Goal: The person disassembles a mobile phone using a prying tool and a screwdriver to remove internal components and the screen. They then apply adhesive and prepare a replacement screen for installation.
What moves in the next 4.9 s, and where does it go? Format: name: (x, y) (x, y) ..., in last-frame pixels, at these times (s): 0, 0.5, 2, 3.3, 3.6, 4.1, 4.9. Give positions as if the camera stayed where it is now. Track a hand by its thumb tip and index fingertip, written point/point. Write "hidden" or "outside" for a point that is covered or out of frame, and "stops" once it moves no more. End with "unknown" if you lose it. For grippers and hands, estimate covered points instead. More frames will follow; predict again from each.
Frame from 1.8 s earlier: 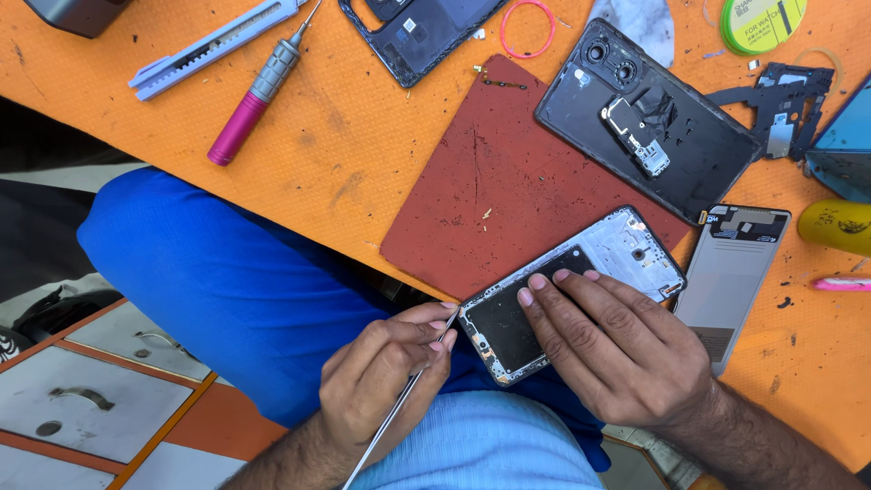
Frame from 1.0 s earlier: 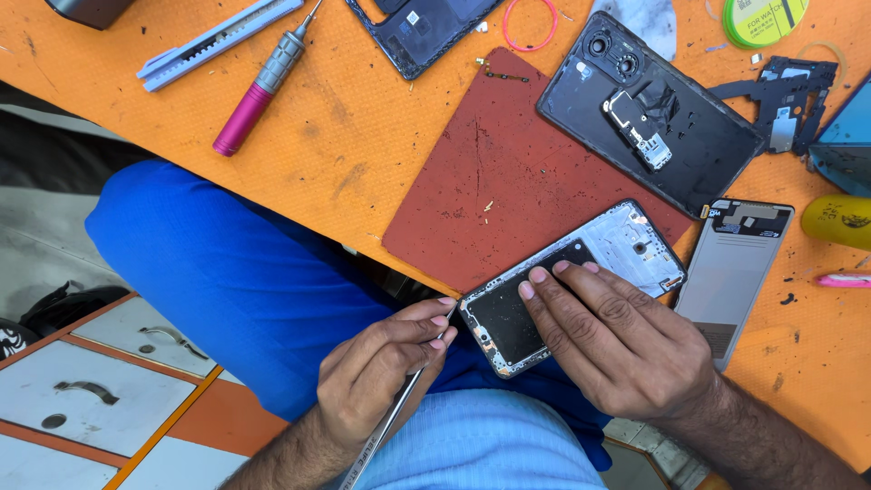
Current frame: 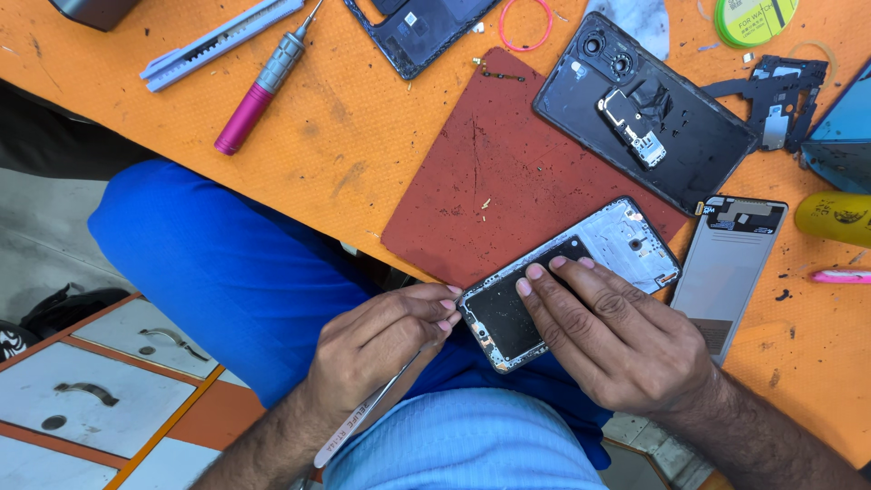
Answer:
metal tweezers: (385, 389) (384, 386) (395, 367) (401, 364) (412, 357) (484, 307) (538, 257)
left hand: (452, 324)/(439, 329) (453, 322)/(436, 327) (464, 323)/(456, 315) (474, 308)/(462, 307) (481, 304)/(472, 303) (534, 274)/(548, 253) (596, 222)/(598, 210)

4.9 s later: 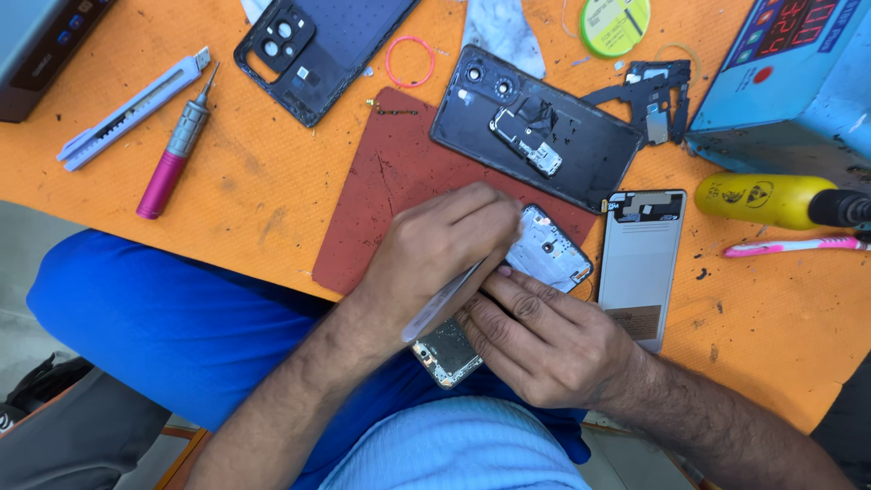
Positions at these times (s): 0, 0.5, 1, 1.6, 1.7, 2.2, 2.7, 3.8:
metal tweezers: (463, 279) (460, 273) (439, 280) (468, 285) (460, 298) (470, 276) (466, 247) (455, 273)
left hand: (509, 239)/(506, 228) (512, 230)/(510, 218) (498, 242)/(496, 237) (507, 257)/(516, 227) (502, 257)/(509, 239) (515, 235)/(519, 220) (528, 225)/(523, 213) (509, 236)/(499, 233)

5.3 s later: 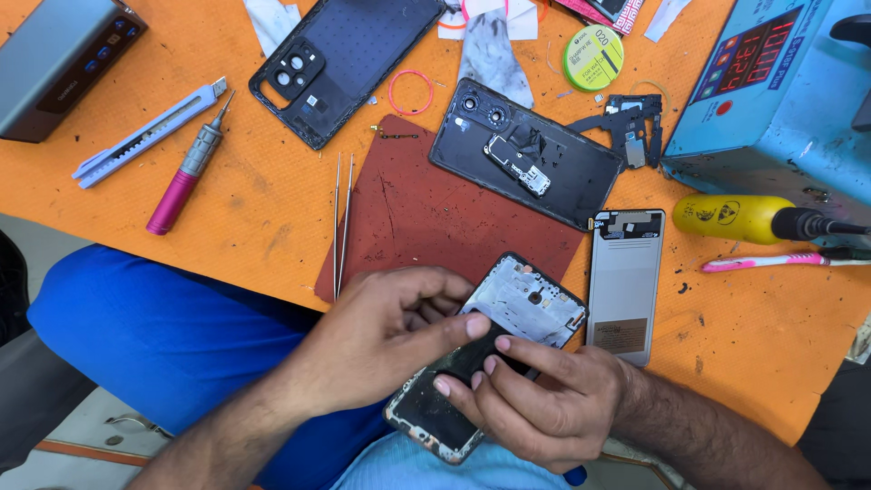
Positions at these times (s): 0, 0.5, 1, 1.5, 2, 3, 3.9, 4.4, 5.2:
silver and black phone midframe: (486, 358) (461, 363) (464, 368) (462, 369) stops
left hand: (476, 328)/(479, 313) (489, 331)/(480, 324) (492, 339)/(480, 327) (493, 331)/(479, 325) (487, 340)/(468, 340) (490, 339)/(474, 337) (485, 337)/(482, 331) stops
right hand: (487, 365)/(450, 377) (533, 313)/(548, 270) (538, 302)/(540, 281) (549, 307)/(529, 274) (545, 315)/(525, 276) (543, 311)/(527, 282) (620, 307)/(619, 313) (534, 312)/(535, 288) (534, 302)/(531, 269)

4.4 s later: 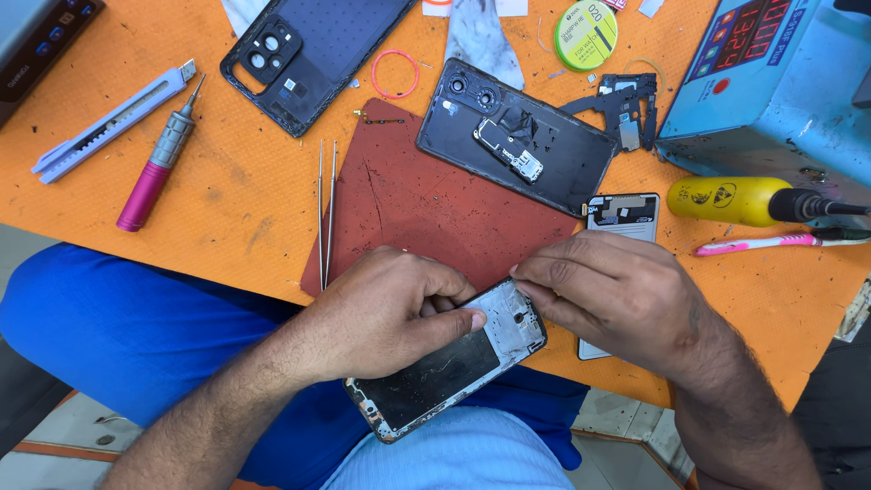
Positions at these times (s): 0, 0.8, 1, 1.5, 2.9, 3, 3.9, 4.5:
right hand: (526, 297)/(527, 272) (526, 287)/(523, 253) (530, 287)/(527, 254) (520, 286)/(539, 263) (530, 296)/(516, 268) (527, 297)/(517, 271) (521, 297)/(512, 258) (525, 295)/(522, 272)

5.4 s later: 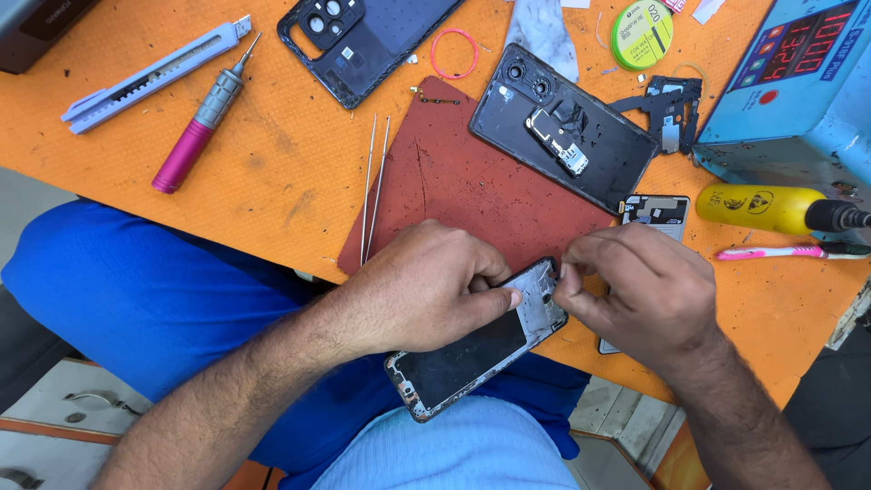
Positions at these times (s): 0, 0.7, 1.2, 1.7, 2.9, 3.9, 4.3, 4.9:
silver and black phone midframe: (476, 339) (475, 340) (473, 342) (471, 339) (584, 314) (513, 282) (508, 263) (517, 267)
left hand: (514, 305)/(498, 300) (511, 303)/(496, 295) (509, 303)/(490, 295) (512, 303)/(496, 297) (533, 306)/(547, 279) (446, 244)/(453, 214) (446, 243)/(452, 212) (435, 229)/(438, 200)
right hand: (564, 264)/(576, 256) (552, 266)/(548, 236) (553, 258)/(546, 245) (550, 255)/(571, 259) (643, 381)/(708, 307) (523, 307)/(520, 295) (534, 288)/(539, 268) (669, 299)/(731, 278)

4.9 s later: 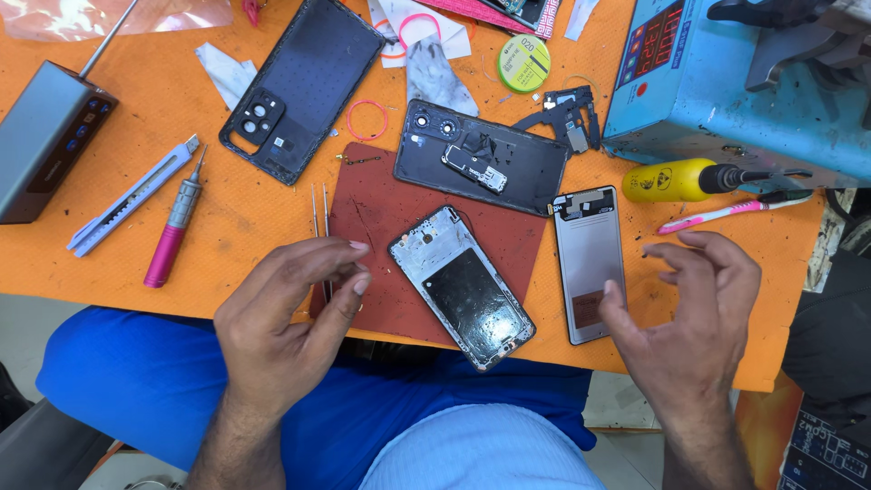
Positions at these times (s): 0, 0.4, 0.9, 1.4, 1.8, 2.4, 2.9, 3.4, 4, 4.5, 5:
metal tweezers: (324, 237) (324, 237) (324, 237) (315, 259) (341, 257) (348, 256) (349, 240) (349, 243) (297, 255) (258, 258) (266, 257)
left hand: (361, 275)/(351, 252) (364, 281)/(352, 258) (366, 287)/(356, 264) (339, 267)/(308, 239) (342, 277)/(346, 244) (392, 264)/(396, 220) (397, 257)/(400, 216) (387, 249)/(390, 233) (335, 259)/(345, 236) (297, 255)/(303, 231) (300, 249)/(295, 233)
right hand: (610, 283)/(653, 250) (557, 304)/(646, 232) (573, 298)/(630, 241) (535, 312)/(588, 256) (434, 329)/(456, 254) (439, 337)/(435, 265) (437, 339)/(431, 268) (435, 342)/(437, 261) (447, 230)/(455, 221) (443, 238)/(450, 223) (527, 260)/(530, 247)

